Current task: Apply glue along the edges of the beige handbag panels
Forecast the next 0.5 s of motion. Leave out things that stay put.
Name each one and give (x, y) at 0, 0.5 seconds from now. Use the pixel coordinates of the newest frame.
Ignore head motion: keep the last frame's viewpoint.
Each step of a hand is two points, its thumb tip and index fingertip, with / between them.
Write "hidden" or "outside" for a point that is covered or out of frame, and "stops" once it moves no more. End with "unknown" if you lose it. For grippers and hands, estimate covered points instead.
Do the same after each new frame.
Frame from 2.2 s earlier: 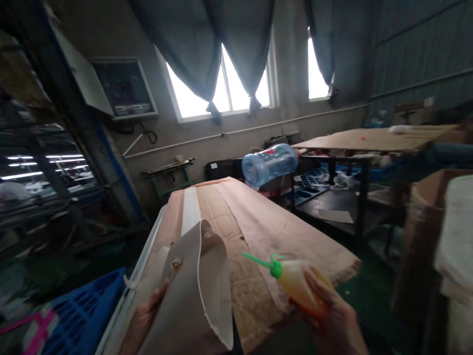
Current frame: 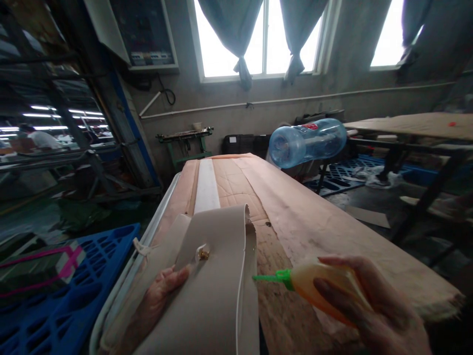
glue bottle with green nozzle: (321, 287) (313, 270)
right hand: (321, 277)/(323, 269) (313, 262)/(316, 255)

